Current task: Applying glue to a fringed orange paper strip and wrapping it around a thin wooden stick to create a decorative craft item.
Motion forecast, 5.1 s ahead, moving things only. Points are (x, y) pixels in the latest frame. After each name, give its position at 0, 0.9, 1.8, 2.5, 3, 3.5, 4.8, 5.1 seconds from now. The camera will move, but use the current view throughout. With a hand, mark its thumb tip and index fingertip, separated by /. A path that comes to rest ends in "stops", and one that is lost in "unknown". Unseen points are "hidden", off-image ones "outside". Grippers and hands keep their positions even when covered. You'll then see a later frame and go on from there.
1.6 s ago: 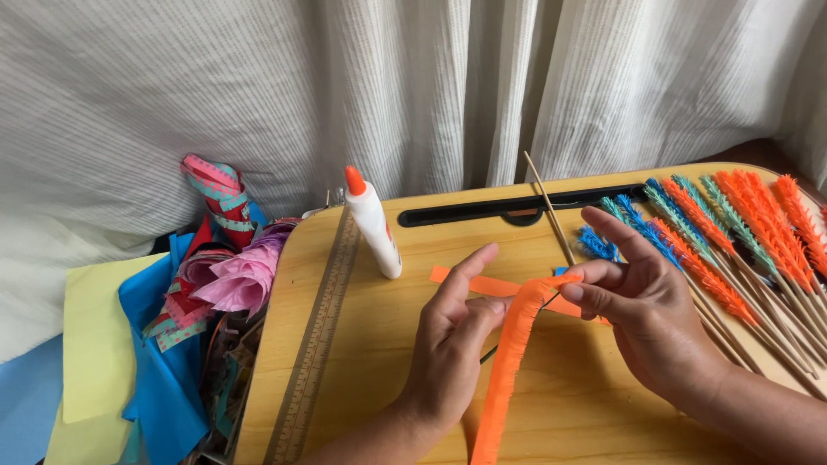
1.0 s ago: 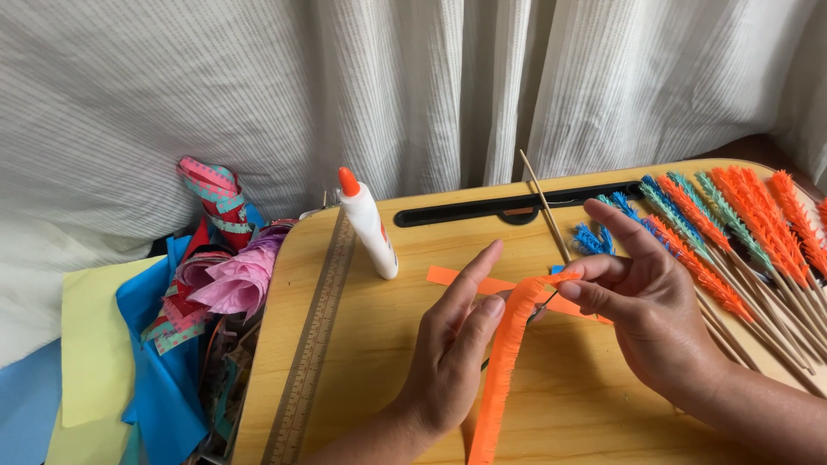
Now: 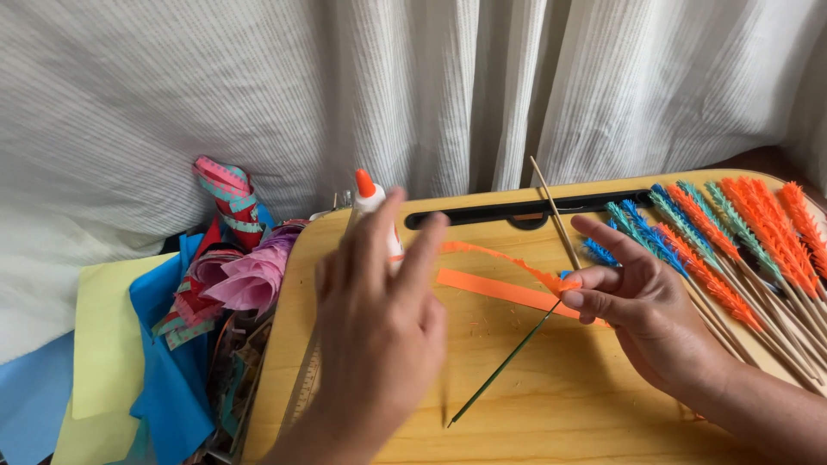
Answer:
fringed orange paper strip: (459, 247) (473, 280) (482, 274) (482, 272) (484, 277) (484, 281) (482, 269) (483, 268)
thin green stick: (507, 360) (518, 352) (530, 312) (533, 313) (530, 310) (531, 313) (526, 307) (524, 308)
left hand: (418, 290)/(441, 224) (503, 312)/(492, 337) (516, 319)/(522, 348) (522, 323)/(525, 346) (516, 316)/(517, 343) (523, 329)/(515, 343) (514, 316)/(508, 335) (517, 320)/(510, 331)
right hand: (571, 295)/(577, 223) (603, 281)/(595, 200) (610, 269)/(608, 191) (609, 271)/(610, 192) (611, 271)/(619, 185) (606, 274)/(616, 188) stops

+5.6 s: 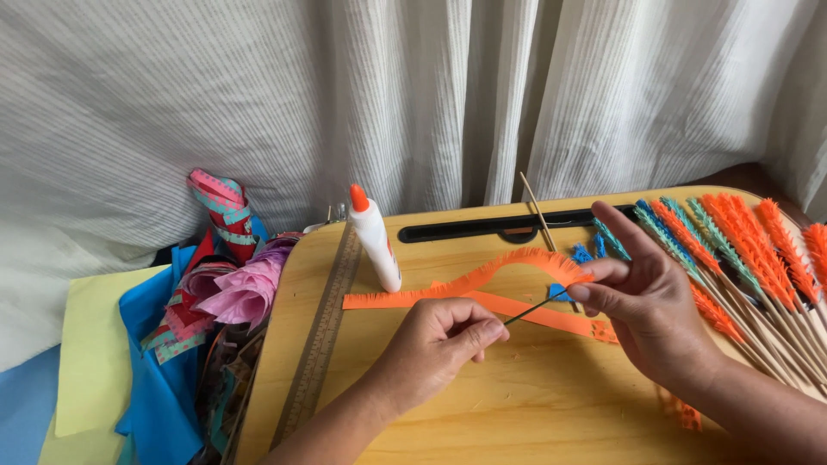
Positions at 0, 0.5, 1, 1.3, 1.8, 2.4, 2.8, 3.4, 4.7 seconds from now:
fringed orange paper strip: (476, 278) (466, 290) (465, 290) (467, 292) (467, 289) (465, 287) (467, 287) (462, 289) (446, 268)
thin green stick: (512, 320) (504, 327) (499, 330) (497, 335) (496, 330) (488, 317) (487, 320) (502, 334) (485, 358)
left hand: (500, 325)/(504, 341) (495, 334)/(491, 347) (490, 336)/(488, 346) (490, 340)/(486, 351) (489, 337)/(485, 341) (470, 323)/(469, 342) (473, 325)/(465, 343) (491, 332)/(478, 319) (509, 321)/(493, 319)
right hand: (581, 294)/(598, 209) (568, 305)/(581, 225) (561, 313)/(577, 231) (561, 321)/(580, 230) (562, 322)/(572, 229) (564, 314)/(584, 219) (564, 312)/(582, 220) (551, 327)/(568, 234) (542, 356)/(569, 247)

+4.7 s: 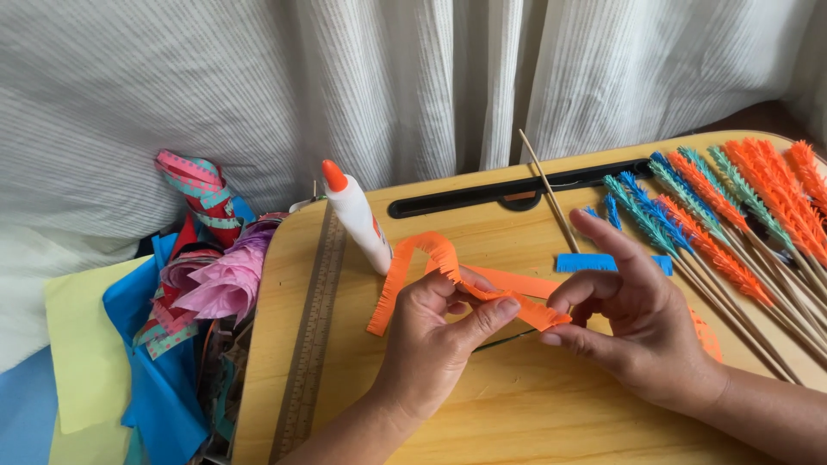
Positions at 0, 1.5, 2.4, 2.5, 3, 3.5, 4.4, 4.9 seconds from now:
fringed orange paper strip: (439, 248) (435, 252) (460, 249) (461, 249) (461, 250) (466, 261) stops
thin green stick: (488, 345) (490, 339) (503, 315) (506, 322) (512, 330) stops
left hand: (513, 304)/(495, 302) (512, 302)/(493, 300) (472, 332)/(475, 352) (473, 342)/(482, 359) (490, 349)/(495, 367) (495, 350)/(499, 368) (508, 358)/(497, 364) (511, 364)/(497, 365)
right hand: (551, 339)/(579, 216) (555, 326)/(576, 213) (581, 289)/(612, 172) (582, 287)/(616, 170) (586, 288)/(599, 178) (590, 283)/(595, 179) stops

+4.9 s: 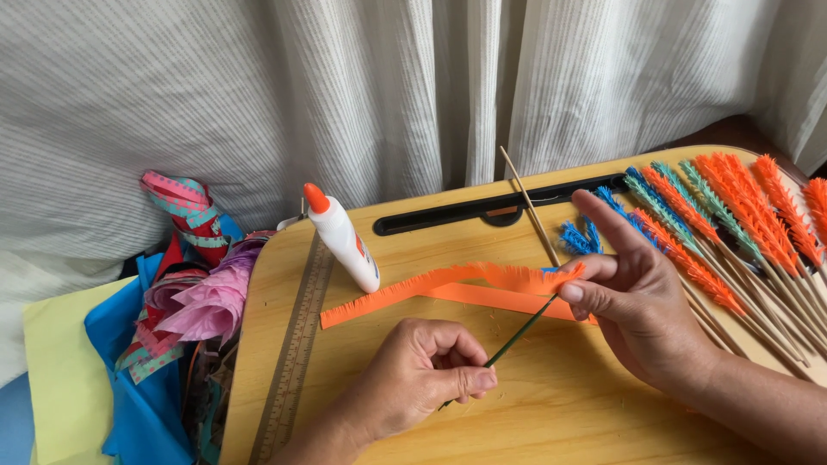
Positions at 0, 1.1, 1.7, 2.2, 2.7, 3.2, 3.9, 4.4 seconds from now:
fringed orange paper strip: (450, 274) (446, 279) (449, 282) (446, 290) (446, 296) (446, 290) (445, 291) (446, 302)
left hand: (498, 379)/(484, 380) (501, 376)/(473, 368) (497, 364)/(469, 364) (493, 381)/(485, 397) stops

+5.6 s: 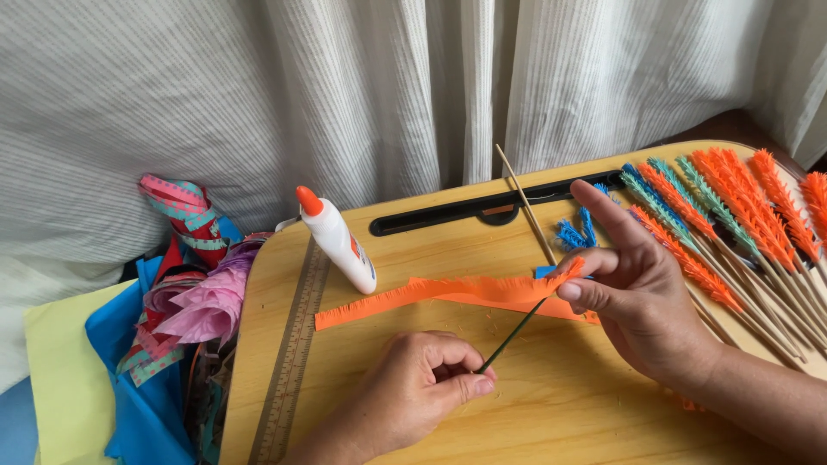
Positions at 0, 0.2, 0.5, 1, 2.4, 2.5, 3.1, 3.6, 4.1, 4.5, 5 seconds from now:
fringed orange paper strip: (442, 287) (441, 284) (442, 284) (443, 283) (443, 304) (443, 308) (442, 307) (445, 279) (445, 282) (446, 277) (433, 301)
thin green stick: (501, 347) (502, 347) (503, 347) (504, 345) (504, 345) (505, 344) (486, 331) (499, 339) (503, 343) (497, 335) (483, 317)
left hand: (495, 383)/(486, 392) (496, 384)/(481, 396) (495, 379)/(483, 391) (494, 371)/(487, 390) (497, 373)/(485, 386) (496, 372)/(483, 386) (479, 349)/(470, 361) (489, 357)/(482, 375) (490, 361)/(478, 388) (479, 354)/(487, 373) (462, 338)/(463, 348)
right hand: (568, 292)/(579, 189) (567, 293)/(581, 188) (566, 291)/(577, 191) (569, 288)/(575, 192) (568, 289)/(589, 188) (568, 290)/(588, 189) (573, 289)/(581, 194) (571, 289)/(586, 187) (570, 292)/(585, 190) (570, 289)/(576, 199) (569, 283)/(564, 224)

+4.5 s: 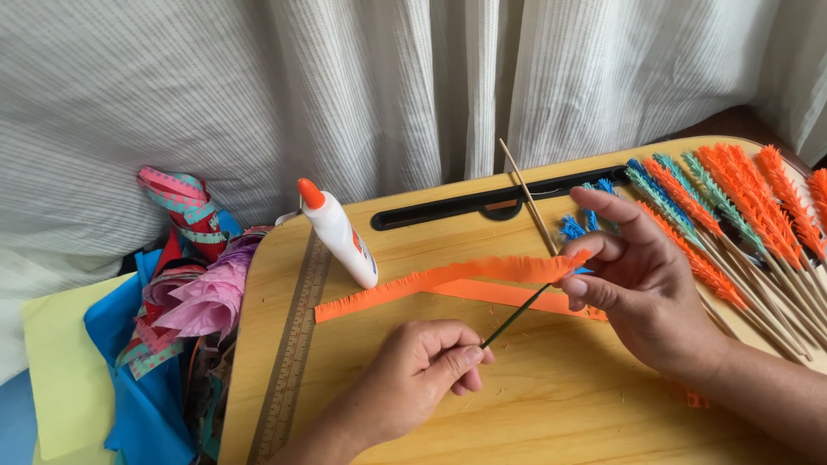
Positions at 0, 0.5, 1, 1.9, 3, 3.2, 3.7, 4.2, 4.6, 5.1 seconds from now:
fringed orange paper strip: (447, 273) (434, 297) (473, 325) (474, 331) (473, 333) (479, 353) (462, 408) (436, 408) (383, 352) (486, 363)
thin green stick: (499, 331) (484, 313) (474, 303) (471, 296) (462, 292) (469, 301) (470, 316) (470, 247) (473, 240) (466, 251)
left hand: (480, 350)/(488, 369) (463, 334)/(464, 344) (448, 318)/(445, 314) (451, 315)/(440, 313) (427, 293)/(424, 310) (431, 299)/(426, 312) (428, 298)/(434, 313) (450, 312)/(431, 291) (494, 359)/(504, 345) (481, 356)/(484, 347)
right hand: (573, 285)/(579, 195) (572, 279)/(567, 219) (559, 279)/(558, 257) (551, 293)/(545, 270) (575, 284)/(539, 278) (566, 288)/(558, 303) (549, 348)/(552, 349) (538, 325)/(536, 327) (541, 322)/(534, 318) (540, 335)/(538, 333)

